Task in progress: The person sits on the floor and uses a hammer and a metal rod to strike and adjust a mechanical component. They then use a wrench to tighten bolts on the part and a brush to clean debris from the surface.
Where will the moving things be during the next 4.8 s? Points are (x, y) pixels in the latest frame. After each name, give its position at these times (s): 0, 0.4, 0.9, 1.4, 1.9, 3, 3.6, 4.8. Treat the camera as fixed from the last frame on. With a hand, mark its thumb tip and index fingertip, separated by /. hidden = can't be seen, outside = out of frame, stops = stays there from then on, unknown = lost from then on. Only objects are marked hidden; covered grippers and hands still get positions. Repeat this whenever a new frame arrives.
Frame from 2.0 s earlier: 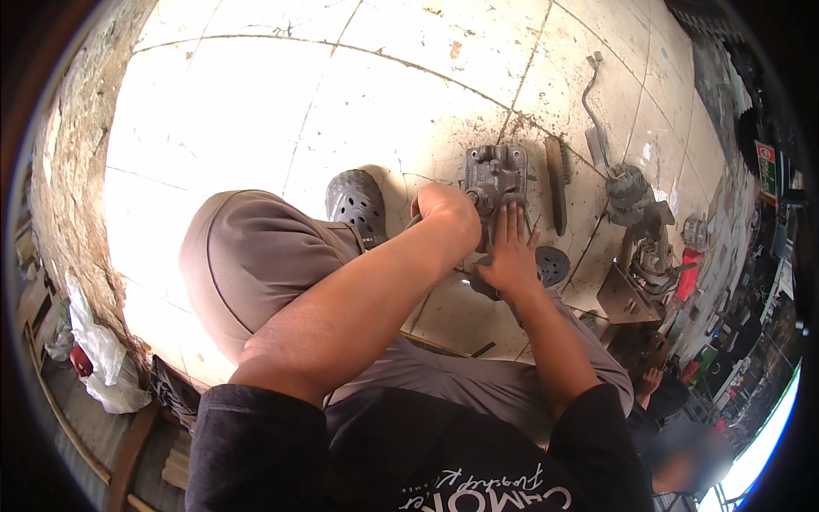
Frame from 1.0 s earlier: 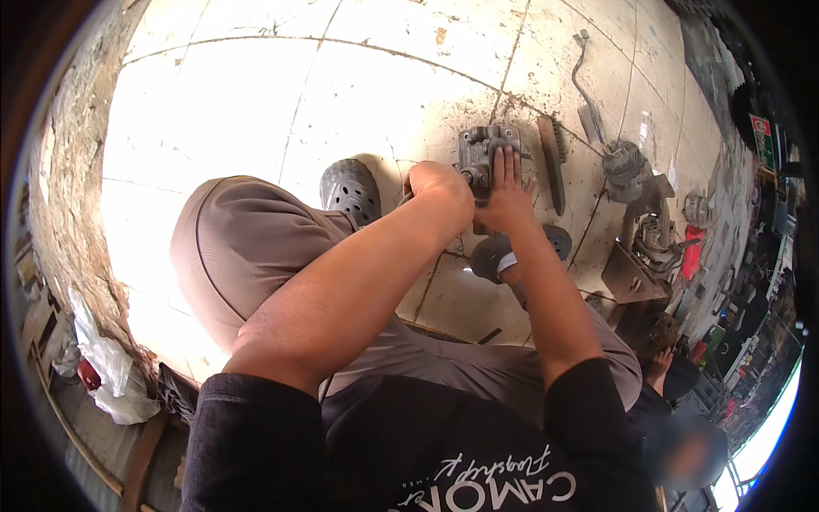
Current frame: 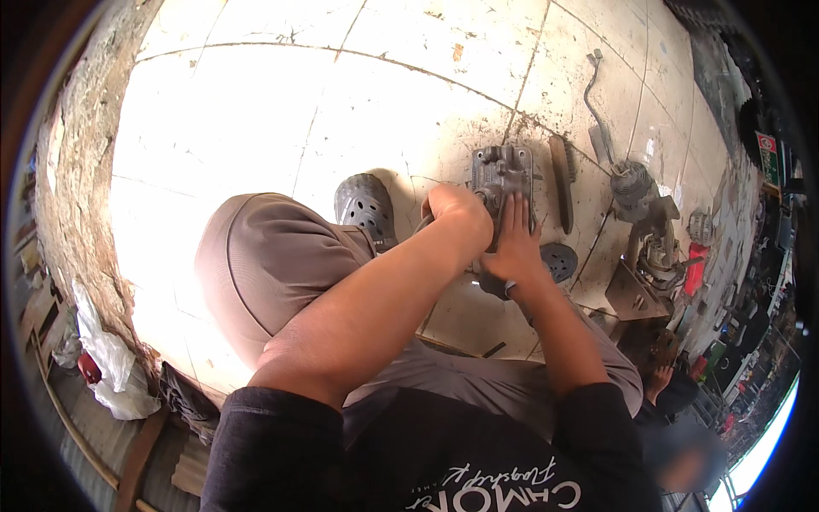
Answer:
piece of sandpaper: (516, 193) (516, 188) (518, 202) (517, 182) (519, 162) (516, 199) (520, 165) (521, 170)
right hand: (491, 254)/(515, 196) (483, 245)/(514, 191) (482, 255)/(512, 201) (486, 243)/(516, 186) (485, 227)/(516, 169) (490, 259)/(511, 199) (489, 232)/(519, 173) (491, 221)/(520, 166)

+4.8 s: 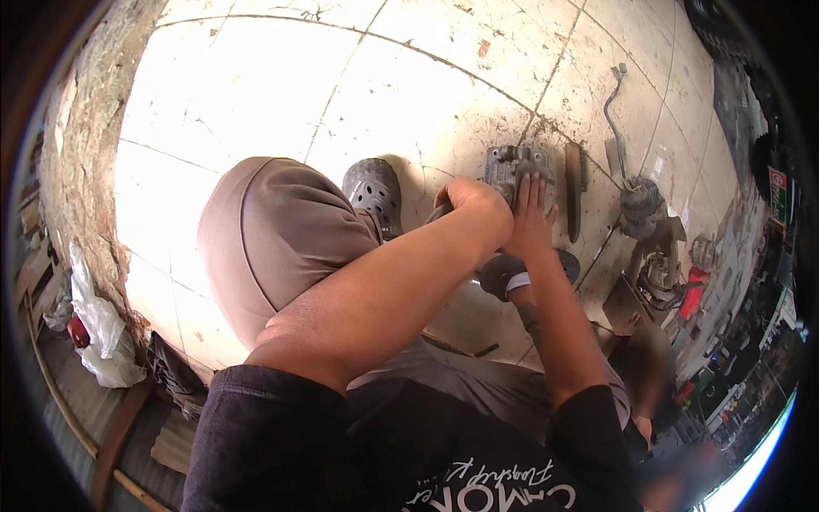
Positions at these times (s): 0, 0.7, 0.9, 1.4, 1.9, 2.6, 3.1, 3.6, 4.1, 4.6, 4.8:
metal gearbox cover with shift lever: (513, 184) (512, 186) (513, 186) (517, 188) (519, 191) (520, 190) (519, 191) (523, 194) (519, 204) (518, 195) (521, 196)
piece of sandpaper: (531, 172) (526, 204) (532, 175) (533, 207) (541, 203) (536, 220) (543, 197) (537, 212) (575, 259) (536, 245) (523, 242)
left hand: (466, 241)/(463, 228) (467, 240)/(465, 228) (467, 237)/(465, 224) (458, 223)/(455, 220) (458, 209)/(453, 205) (459, 207)/(451, 205) (462, 207)/(453, 205) (461, 211)/(458, 205) (454, 206)/(444, 198) (446, 202)/(441, 201) (451, 209)/(442, 206)
right hand: (497, 220)/(531, 168) (490, 255)/(524, 205) (495, 233)/(530, 183) (488, 254)/(520, 206) (496, 237)/(519, 198) (490, 250)/(515, 212) (485, 236)/(523, 196) (493, 230)/(513, 200) (563, 253)/(561, 242) (536, 239)/(541, 226) (563, 219)/(580, 210)

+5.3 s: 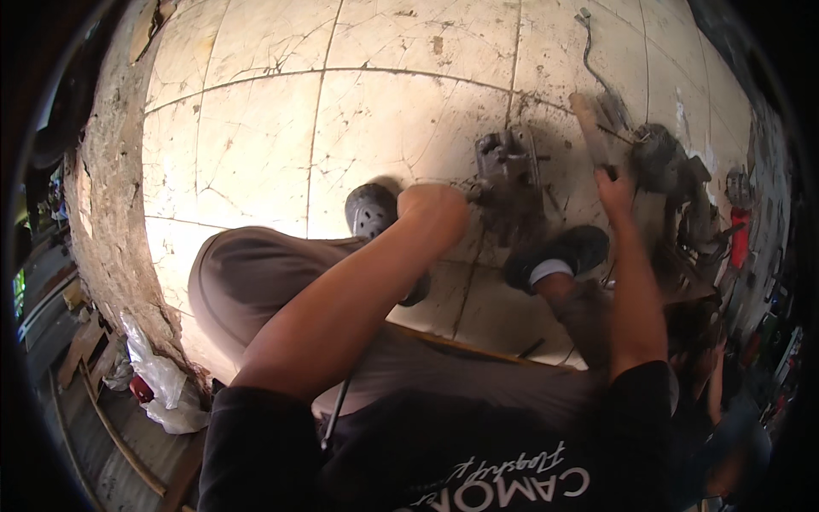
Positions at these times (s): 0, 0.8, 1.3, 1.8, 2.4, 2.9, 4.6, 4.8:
metal gearbox cover with shift lever: (508, 183) (495, 192) (502, 189) (501, 188) (505, 192) (509, 192) (501, 204) (515, 180)
wooden-handled wire brush: (594, 137) (528, 95) (529, 141) (534, 139) (538, 150) (680, 205) (511, 203) (533, 176)
left hand: (445, 221)/(441, 221) (461, 216)/(465, 209) (467, 222)/(468, 212) (468, 223)/(469, 215) (462, 216)/(463, 211) (443, 206)/(438, 199) (403, 189)/(387, 170) (397, 193)/(386, 160)
right hand: (591, 171)/(603, 168) (539, 123)/(567, 128) (537, 172)/(565, 173) (537, 168)/(563, 167) (541, 179)/(567, 178) (683, 219)/(657, 210) (503, 232)/(523, 223) (501, 204)/(517, 199)

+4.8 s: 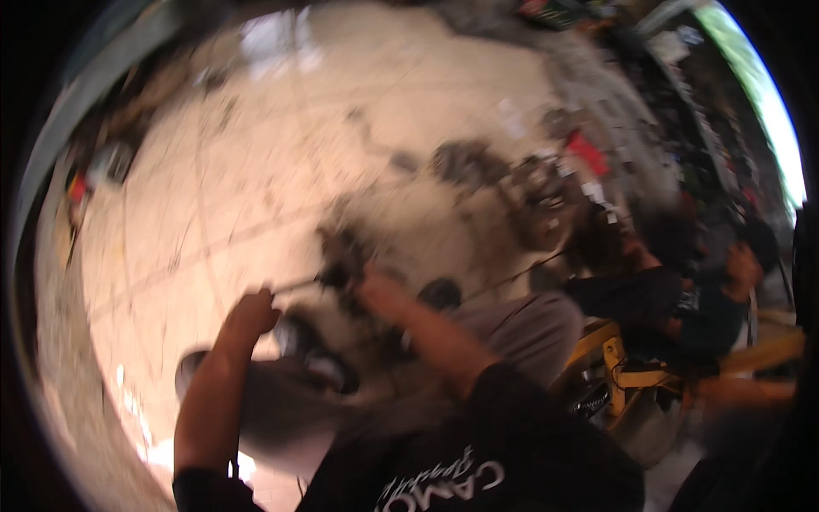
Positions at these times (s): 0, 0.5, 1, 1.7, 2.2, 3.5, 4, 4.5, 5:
metal gearbox cover with shift lever: (343, 266) (322, 289) (313, 287) (326, 288) (333, 279) (309, 276) (310, 276) (313, 277) (319, 275)
piece of sandpaper: (381, 291) (381, 291) (381, 291) (381, 291) (381, 291) (330, 264) (333, 265) (328, 268) (360, 262)
wooden-handled wire brush: (354, 256) (346, 243) (345, 243) (413, 230) (422, 257) (414, 257) stops
left hand: (274, 318)/(260, 301) (277, 326)/(280, 321) (275, 332)/(276, 328) (279, 318)/(284, 316) (280, 317)/(272, 327) (296, 317)/(301, 316) (295, 317)/(299, 315) (291, 319)/(296, 318) (302, 325)/(306, 323)
right hand: (348, 289)/(362, 279) (356, 265)/(377, 257) (355, 263)/(379, 259) (413, 245)/(435, 242) (421, 277)/(437, 265) (345, 284)/(336, 267) (351, 296)/(337, 268) (347, 299)/(332, 268) (384, 285)/(367, 262)

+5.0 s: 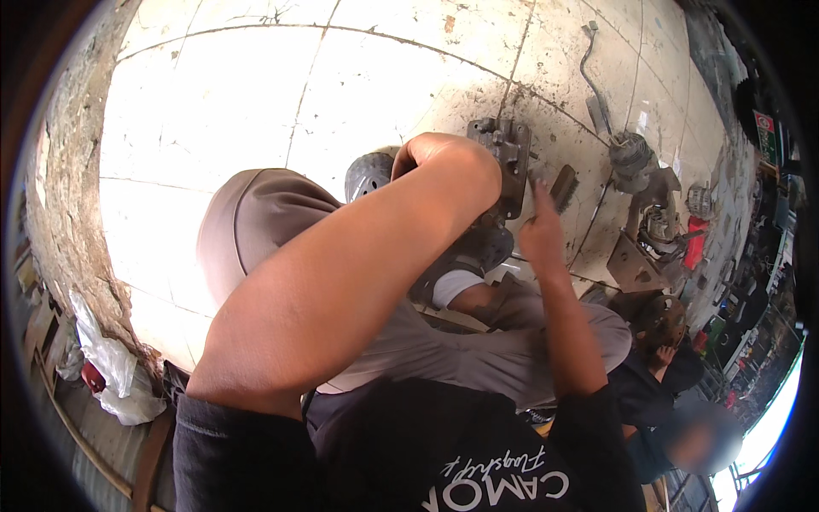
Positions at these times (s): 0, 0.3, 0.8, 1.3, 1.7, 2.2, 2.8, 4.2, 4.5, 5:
metal gearbox cover with shift lever: (507, 166) (501, 152) (492, 139) (491, 132) (502, 171) (534, 199) (549, 204) (467, 178) (466, 179) (467, 170)
piece of sandpaper: (539, 180) (535, 142) (524, 124) (531, 127) (532, 145) (628, 214) (634, 251) (586, 229) (480, 196) (491, 165)
left hand: (442, 206)/(439, 198) (446, 210)/(439, 204) (447, 211)/(439, 202) (461, 208)/(451, 201) (452, 172)/(448, 173) (480, 194)/(488, 195) (566, 171)/(526, 151) (406, 31)/(408, 55) (461, 30)/(431, 43) (465, 49)/(443, 48)
right hand: (525, 211)/(529, 175) (513, 162)/(531, 145) (503, 147)/(520, 127) (514, 155)/(526, 139) (523, 166)/(530, 156) (625, 218)/(624, 210) (629, 250)/(629, 241) (585, 218)/(579, 212) (476, 198)/(481, 188) (465, 212)/(487, 172)

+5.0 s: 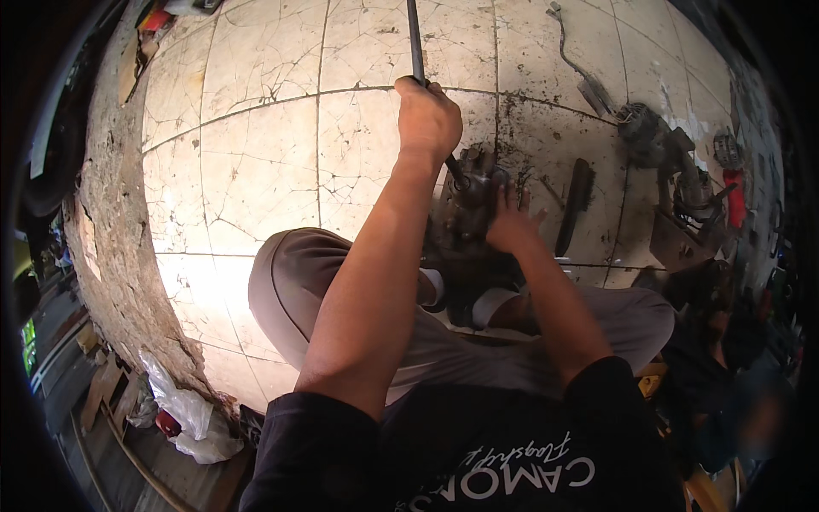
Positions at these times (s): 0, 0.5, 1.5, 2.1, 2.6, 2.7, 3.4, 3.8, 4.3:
metal gearbox cover with shift lever: (471, 198) (469, 201) (473, 202) (461, 208) (458, 208) (460, 208) (460, 208) (457, 205) (455, 200)
piece of sandpaper: (504, 183) (504, 187) (509, 216) (520, 182) (515, 200) (510, 224) (516, 172) (515, 191) (504, 153)
left hand: (435, 89)/(419, 92) (442, 91)/(402, 70) (440, 91)/(424, 79) (438, 90)/(428, 108) (428, 109)/(419, 104) (426, 109)/(419, 105) (433, 99)/(426, 101) (439, 79)/(445, 90) (448, 87)/(445, 99)
right hand: (492, 233)/(506, 190) (501, 225)/(504, 192) (502, 242)/(510, 203) (508, 223)/(508, 187) (504, 242)/(503, 203) (501, 257)/(498, 218) (508, 221)/(507, 176) (505, 231)/(504, 188) (510, 198)/(493, 158)

